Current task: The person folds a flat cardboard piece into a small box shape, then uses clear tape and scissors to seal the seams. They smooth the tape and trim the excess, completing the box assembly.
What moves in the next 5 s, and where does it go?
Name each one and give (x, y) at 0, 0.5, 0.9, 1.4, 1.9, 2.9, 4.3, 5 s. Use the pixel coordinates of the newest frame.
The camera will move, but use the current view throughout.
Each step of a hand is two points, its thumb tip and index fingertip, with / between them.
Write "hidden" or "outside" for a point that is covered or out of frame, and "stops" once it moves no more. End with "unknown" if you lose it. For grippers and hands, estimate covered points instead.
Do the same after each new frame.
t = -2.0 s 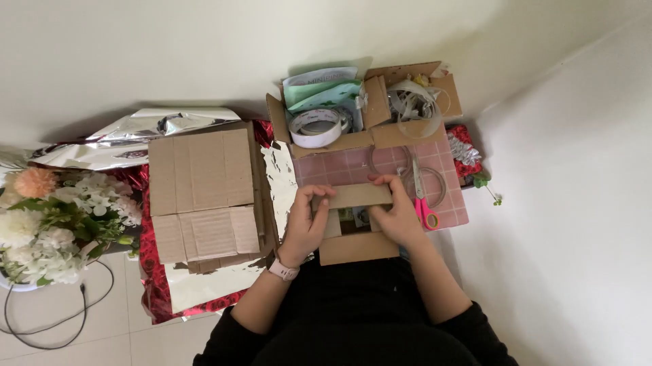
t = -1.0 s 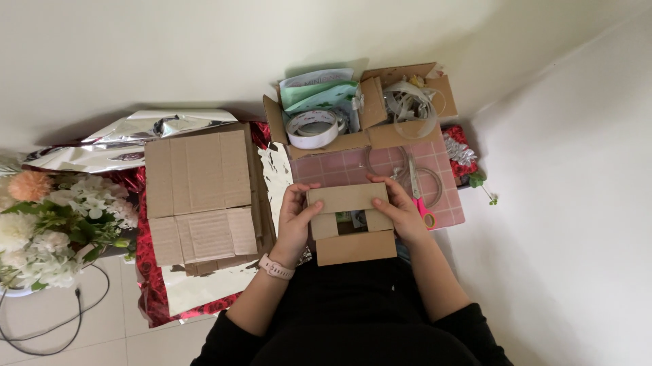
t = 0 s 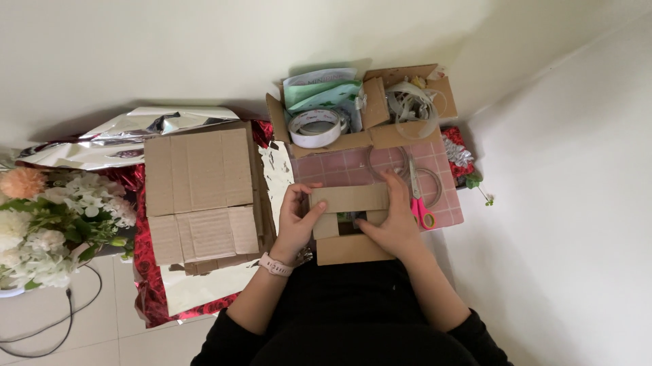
left hand: (325, 203)/(310, 195) (325, 203)/(310, 196) (326, 203)/(311, 196) (325, 203)/(310, 196) (324, 203)/(309, 194) (325, 204)/(308, 189) (320, 206)/(312, 190) (305, 194)/(306, 182)
right hand: (359, 223)/(380, 172) (369, 219)/(374, 190) (361, 222)/(371, 187) (369, 220)/(373, 197) (370, 209)/(379, 195) (355, 230)/(350, 219) (380, 188)/(370, 179) (375, 195)/(369, 184)

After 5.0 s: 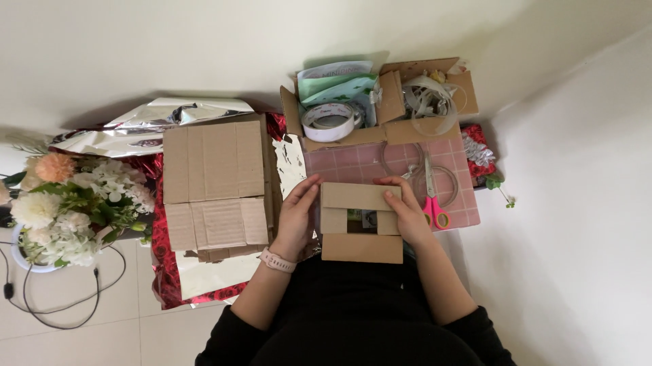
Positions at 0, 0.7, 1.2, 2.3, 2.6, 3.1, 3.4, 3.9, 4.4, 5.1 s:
left hand: (316, 189)/(318, 176) (319, 185)/(332, 176) (321, 184)/(327, 179) (335, 199)/(326, 192) (335, 200)/(326, 192) (338, 200)/(332, 187) (339, 201)/(333, 189) (332, 195)/(334, 191) (347, 221)/(331, 193) (345, 221)/(329, 198)
right hand: (386, 192)/(381, 181) (385, 189)/(380, 180) (382, 190)/(380, 179) (406, 193)/(405, 179) (405, 241)/(407, 215) (393, 256)/(411, 196) (390, 220)/(403, 185) (387, 213)/(399, 190) (386, 213)/(399, 193) (386, 211)/(402, 197)

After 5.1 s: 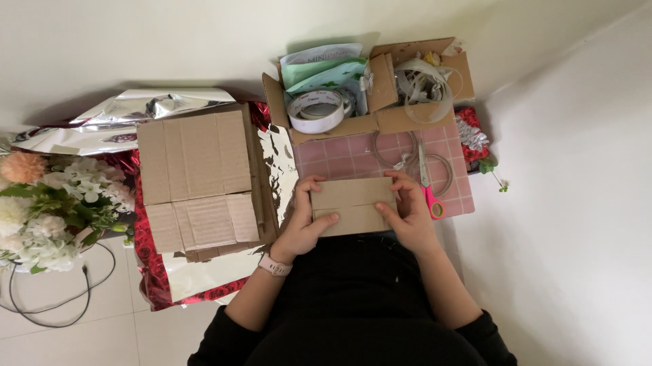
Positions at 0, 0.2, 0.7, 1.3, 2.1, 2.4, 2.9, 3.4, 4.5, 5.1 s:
left hand: (336, 216)/(318, 193) (336, 215)/(318, 193) (337, 217)/(319, 190) (320, 202)/(331, 186) (347, 214)/(332, 182) (355, 239)/(325, 181) (347, 236)/(319, 174) (338, 220)/(330, 185) (335, 218)/(328, 197) (336, 217)/(332, 190)
right hand: (378, 204)/(394, 190) (378, 205)/(395, 191) (383, 203)/(385, 180) (373, 211)/(381, 176) (376, 203)/(382, 173) (377, 202)/(382, 173) (375, 201)/(383, 175) (376, 205)/(384, 180) (373, 206)/(388, 188) (375, 206)/(381, 184)

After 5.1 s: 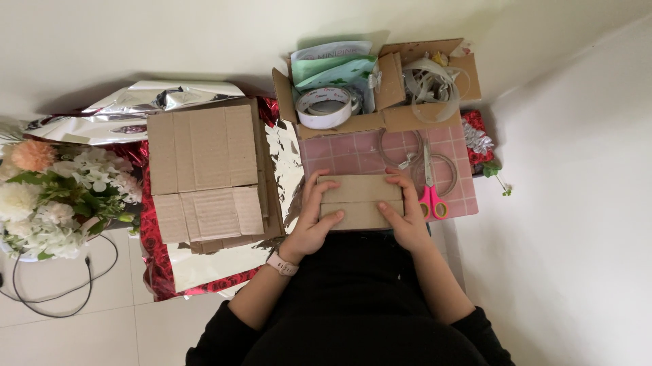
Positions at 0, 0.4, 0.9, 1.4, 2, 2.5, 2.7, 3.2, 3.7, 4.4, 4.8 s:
small brown cardboard box: (361, 202) (357, 205) (356, 195) (348, 199) stops
left hand: (341, 213)/(339, 185) (337, 209)/(343, 175) (335, 179)/(326, 160) (336, 169)/(337, 149) (336, 163)/(341, 149) (334, 164)/(339, 152) (334, 163)/(339, 150) (334, 162)/(339, 147) (336, 163)/(341, 152) (334, 164)/(336, 153) (364, 254)/(347, 178)
right hand: (380, 203)/(388, 182) (376, 247)/(386, 196) (366, 247)/(382, 202) (368, 226)/(366, 218) (357, 177)/(358, 154) (359, 181)/(364, 153) (359, 181)/(367, 154) (351, 219)/(363, 163) stops

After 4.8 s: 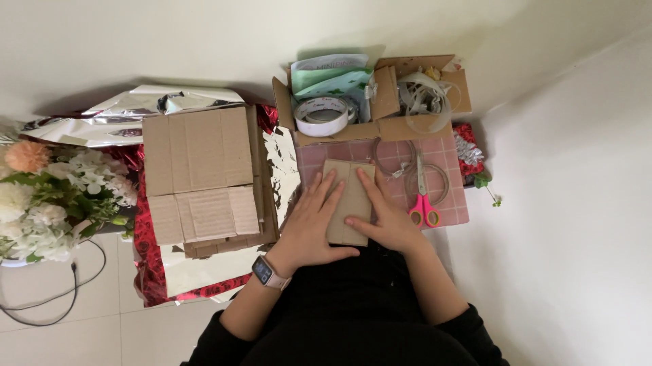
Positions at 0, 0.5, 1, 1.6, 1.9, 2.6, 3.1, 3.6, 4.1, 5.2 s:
left hand: (359, 258)/(343, 183) (362, 251)/(351, 178) (352, 226)/(347, 174) (341, 211)/(341, 178) (342, 210)/(342, 178) (354, 222)/(344, 174) (352, 236)/(342, 175) (354, 251)/(344, 176) (357, 247)/(344, 178) (353, 230)/(344, 179)
right hand: (348, 226)/(358, 171) (348, 225)/(360, 172) (358, 210)/(361, 171) (348, 196)/(354, 172) (352, 181)/(350, 170) (346, 198)/(343, 169) (347, 199)/(344, 168) (348, 197)/(344, 167) (342, 199)/(343, 167) (349, 195)/(344, 168)

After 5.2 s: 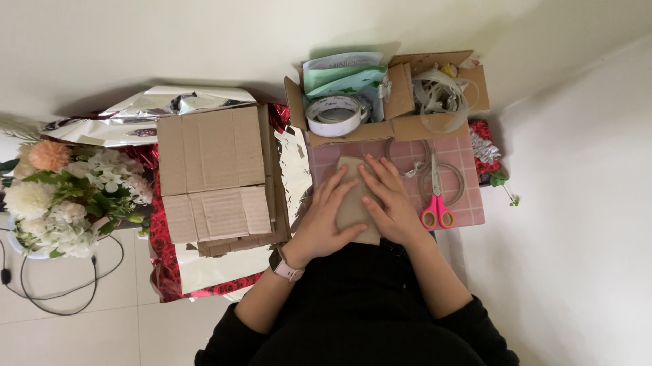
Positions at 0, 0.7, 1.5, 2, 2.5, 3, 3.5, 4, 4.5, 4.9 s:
left hand: (367, 232)/(358, 181) (361, 222)/(345, 185) (344, 208)/(348, 183) (353, 207)/(364, 180) (354, 201)/(366, 177) (353, 203)/(367, 177) (355, 206)/(366, 179) (348, 230)/(367, 174) (351, 243)/(367, 174) (352, 241)/(367, 174)
right hand: (363, 196)/(358, 169) (370, 192)/(370, 167) (366, 196)/(378, 160) (365, 198)/(383, 159) stops

